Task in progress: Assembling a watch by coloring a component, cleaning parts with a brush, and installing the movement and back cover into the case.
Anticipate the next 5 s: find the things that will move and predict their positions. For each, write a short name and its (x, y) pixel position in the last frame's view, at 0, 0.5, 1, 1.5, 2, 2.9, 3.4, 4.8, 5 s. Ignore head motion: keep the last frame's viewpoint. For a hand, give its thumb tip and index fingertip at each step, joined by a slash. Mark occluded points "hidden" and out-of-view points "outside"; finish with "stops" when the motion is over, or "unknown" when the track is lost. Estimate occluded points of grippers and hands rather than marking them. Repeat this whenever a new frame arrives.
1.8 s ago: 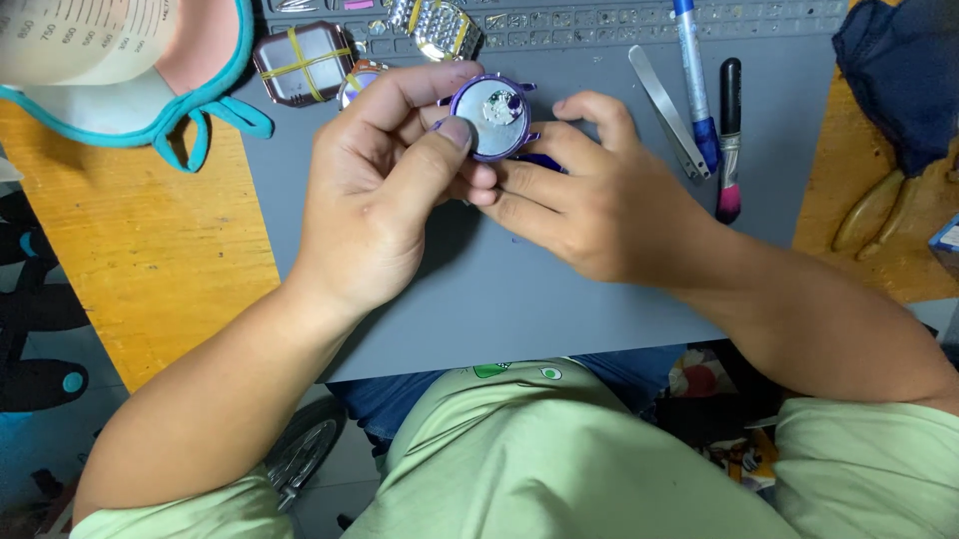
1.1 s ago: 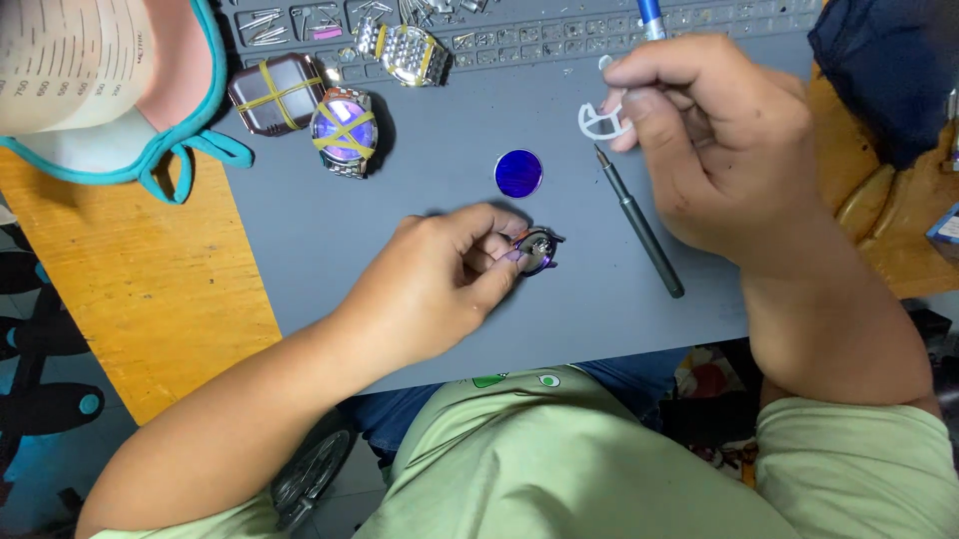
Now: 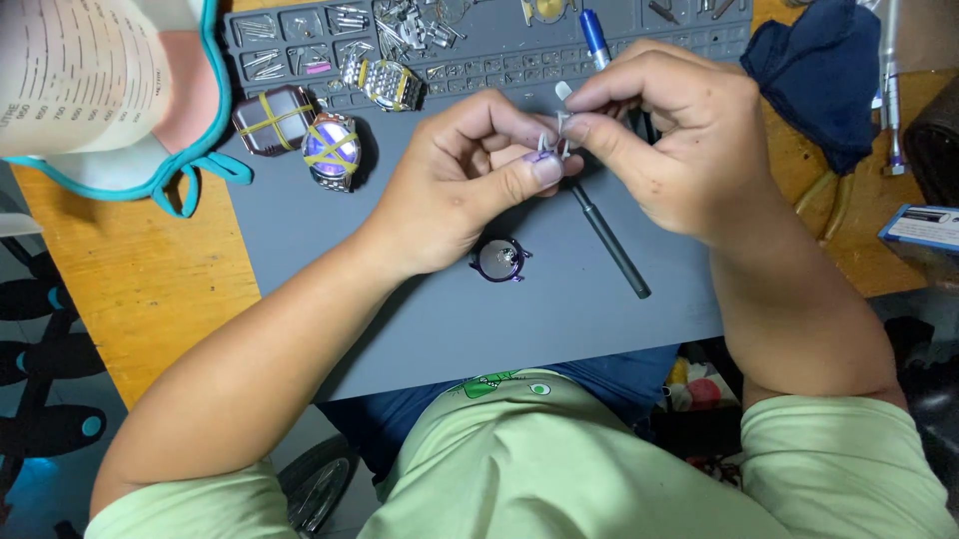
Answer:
white plastic movement spacer ring: (554, 142) (519, 95) (518, 92) (533, 100) (522, 89) (536, 107) (535, 109) (528, 117) (533, 134)
black-handled brush with pink bristles: (646, 126) (666, 169) (708, 59) (677, 79) (626, 133) (647, 130) (644, 110) (746, 67) (616, 133)
left hand: (543, 175)/(536, 156) (525, 140)/(520, 55) (525, 142)/(517, 46) (537, 145)/(534, 56) (526, 133)/(532, 57) (542, 156)/(544, 61) (543, 156)/(544, 62) (534, 144)/(524, 82) (538, 152)/(527, 95)
right hand: (574, 129)/(577, 109) (654, 124)/(667, 80) (690, 49)/(710, 37) (655, 81)/(665, 62) (604, 137)/(614, 110) (625, 130)/(627, 103) (637, 106)/(632, 86) (705, 59)/(725, 41) (593, 148)/(606, 104)

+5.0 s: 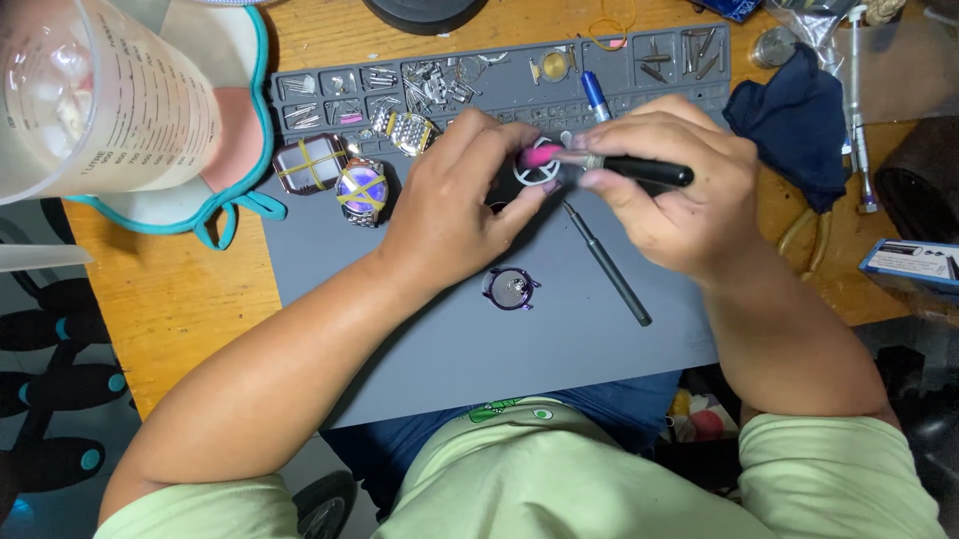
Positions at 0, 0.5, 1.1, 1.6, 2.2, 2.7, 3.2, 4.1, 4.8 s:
white plastic movement spacer ring: (536, 165) (537, 162) (546, 160) (542, 159) (538, 139) (549, 144) (565, 163) (583, 183) (581, 179)
black-handled brush with pink bristles: (610, 165) (630, 179) (603, 186) (670, 137) (635, 167) (696, 122) (632, 103) stops
left hand: (541, 181)/(532, 131) (540, 183)/(534, 134) (545, 184)/(536, 137) (544, 182)/(542, 127) (541, 185)/(540, 109) (542, 191)/(543, 108) (552, 210)/(565, 129) (493, 337)/(480, 263) (507, 322)/(498, 269)
right hand: (590, 178)/(600, 140) (598, 174)/(615, 151) (572, 196)/(589, 162) (636, 139)/(651, 119) (600, 177)/(616, 145) (678, 104)/(732, 19) (571, 203)/(616, 116) (580, 207)/(580, 139) (576, 201)/(584, 147)

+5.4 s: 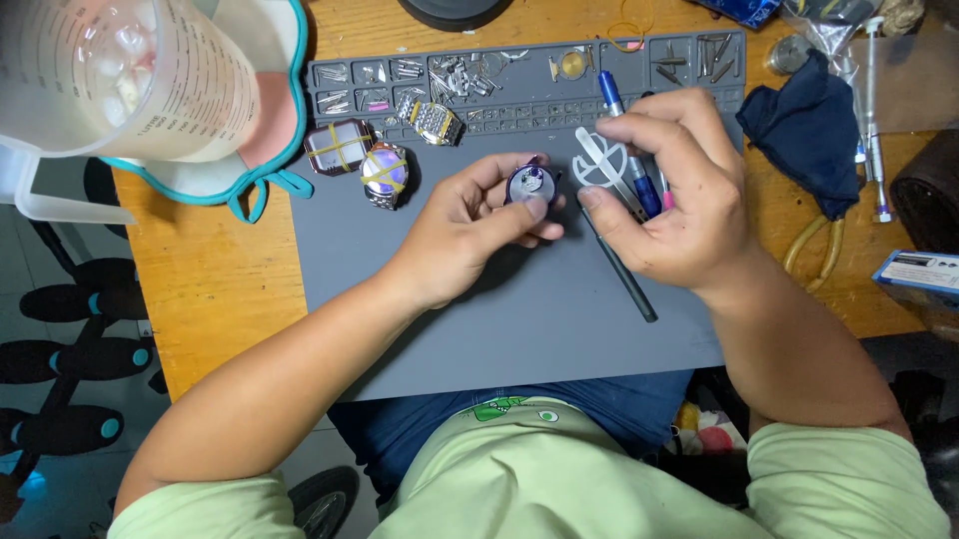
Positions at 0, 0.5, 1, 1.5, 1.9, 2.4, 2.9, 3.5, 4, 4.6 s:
white plastic movement spacer ring: (598, 160) (568, 167) (543, 172) (537, 172) (534, 174) (527, 181) stops
left hand: (531, 213)/(545, 166) (502, 178)/(533, 147) (506, 181)/(533, 143) (504, 180)/(533, 142) (503, 181)/(533, 145) (516, 194)/(529, 154) (518, 204)/(528, 155) (518, 209)/(528, 152) (517, 210)/(529, 153) (520, 210)/(518, 166)
right hand: (592, 186)/(606, 126) (567, 190)/(578, 154) (546, 193)/(554, 162) (547, 193)/(546, 162) (547, 194)/(541, 162) (546, 195)/(543, 174) (547, 192)/(548, 183) (549, 193)/(548, 175) (549, 198)/(554, 179) (549, 190)/(549, 171)

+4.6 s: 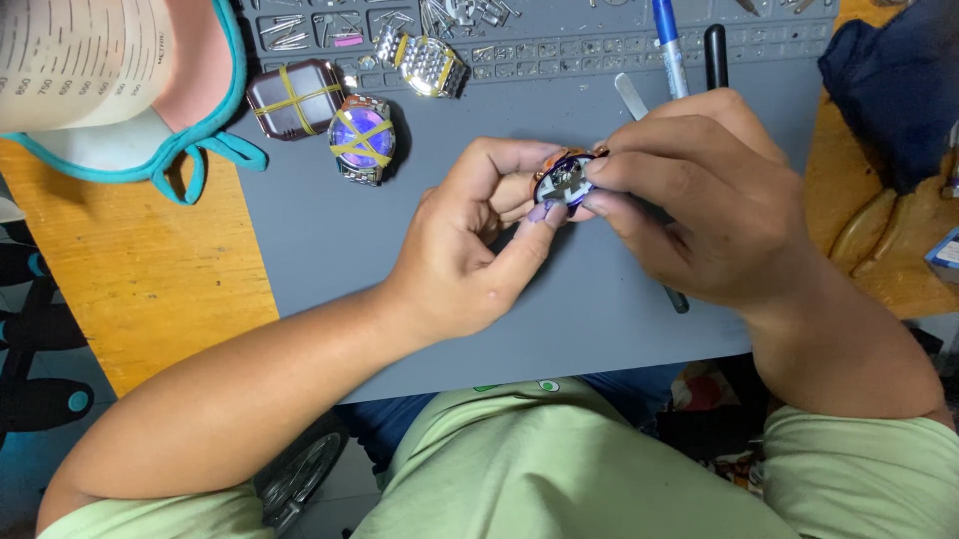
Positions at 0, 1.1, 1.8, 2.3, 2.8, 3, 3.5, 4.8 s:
purple-rimmed watch case: (568, 180) (593, 213) (589, 234) (600, 206) (590, 187) (587, 184) (573, 187) (587, 204)
white plastic movement spacer ring: (566, 184) hidden hidden hidden (584, 198) (581, 194) (563, 189) hidden
left hand: (555, 220)/(555, 160) (565, 247)/(582, 193) (581, 272)/(541, 188) (559, 247)/(579, 165) (552, 207)/(588, 153) (552, 201)/(586, 148) (565, 217)/(584, 161) (562, 243)/(592, 164)
right hand: (591, 189)/(598, 171) (593, 203)/(609, 167) (599, 217)/(617, 189) (601, 201)/(640, 174) (595, 178)/(614, 166) (595, 177)/(608, 165) (588, 177)/(594, 176) (587, 200)/(621, 189)

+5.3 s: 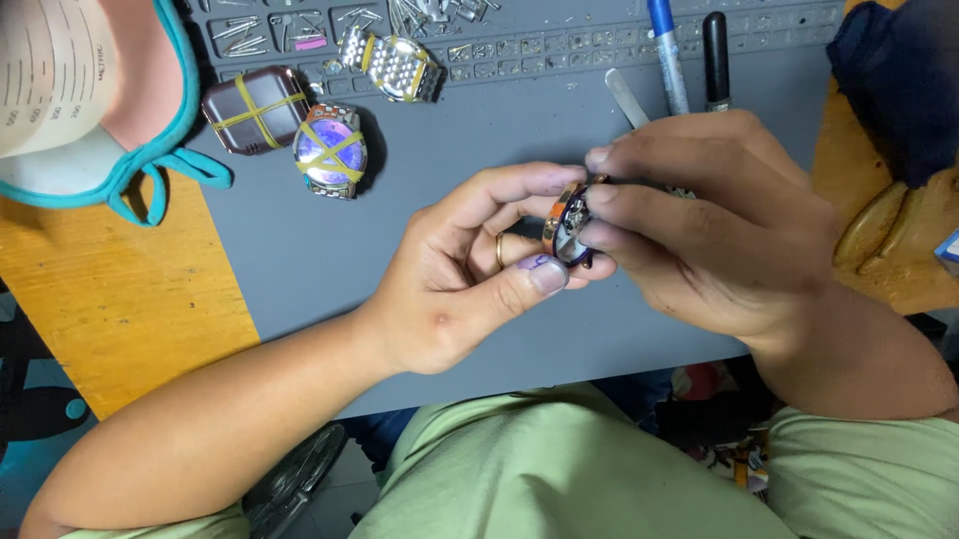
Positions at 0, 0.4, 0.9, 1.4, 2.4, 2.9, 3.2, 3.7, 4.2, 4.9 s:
purple-rimmed watch case: (569, 223) (576, 225) (575, 226) (579, 226) (551, 203) (562, 205) (563, 210) stops
white plastic movement spacer ring: (572, 240) (577, 243) (576, 245) (579, 244) (554, 207) (566, 214) stops
left hand: (550, 274)/(573, 177) (555, 282)/(570, 180) (556, 284)/(570, 186) (556, 283)/(575, 193) (542, 231)/(562, 163) (552, 241)/(567, 175) (550, 238)/(575, 181) (548, 233)/(577, 185) (559, 245)/(585, 187) (559, 246)/(585, 183)
right hand: (575, 219)/(596, 203) (582, 224)/(595, 206) (580, 226)/(596, 205) (582, 223)/(597, 214) (583, 200)/(590, 198) (593, 208)/(600, 204) (593, 219)/(597, 222) (591, 227)/(593, 223) (585, 205)/(593, 199) (592, 200)/(584, 201)

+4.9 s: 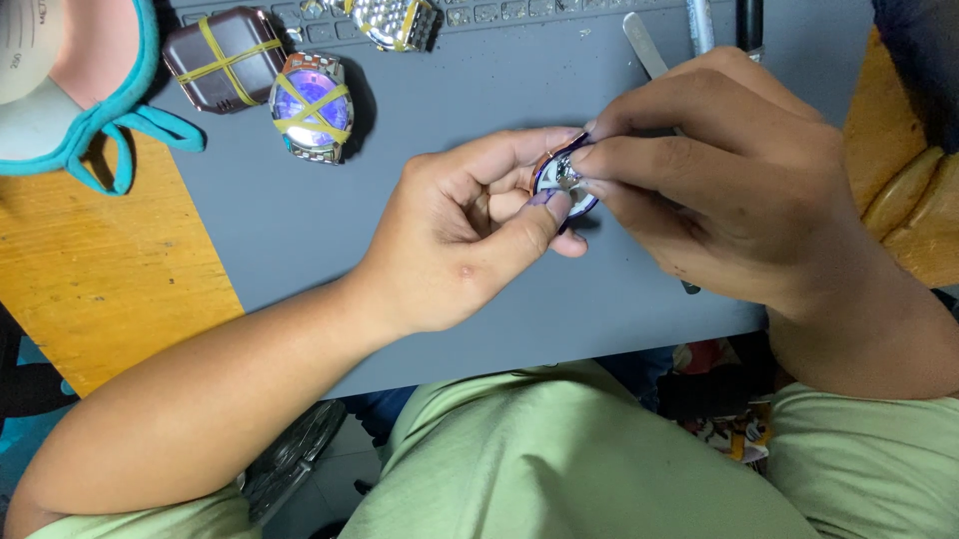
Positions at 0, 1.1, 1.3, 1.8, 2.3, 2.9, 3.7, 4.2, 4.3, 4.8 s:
purple-rimmed watch case: (566, 180) (563, 177) (565, 177) (571, 167) (565, 168) (562, 163) (584, 197) (615, 267) (614, 272) (622, 321)
left hand: (559, 216)/(588, 146) (551, 214)/(582, 137) (546, 215)/(581, 136) (545, 200)/(567, 122) (546, 196)/(571, 128) (544, 199)/(568, 126) (565, 231)/(573, 164) (564, 299)/(608, 208) (571, 309)/(601, 215) (588, 328)/(573, 230)
right hand: (595, 165)/(587, 165) (604, 184)/(586, 167) (603, 179)/(597, 155) (591, 188)/(608, 117) (593, 171)/(601, 128) (589, 157)/(587, 120) (594, 187)/(622, 165) (636, 252)/(644, 265) (637, 255)/(651, 270) (632, 313)/(652, 325)

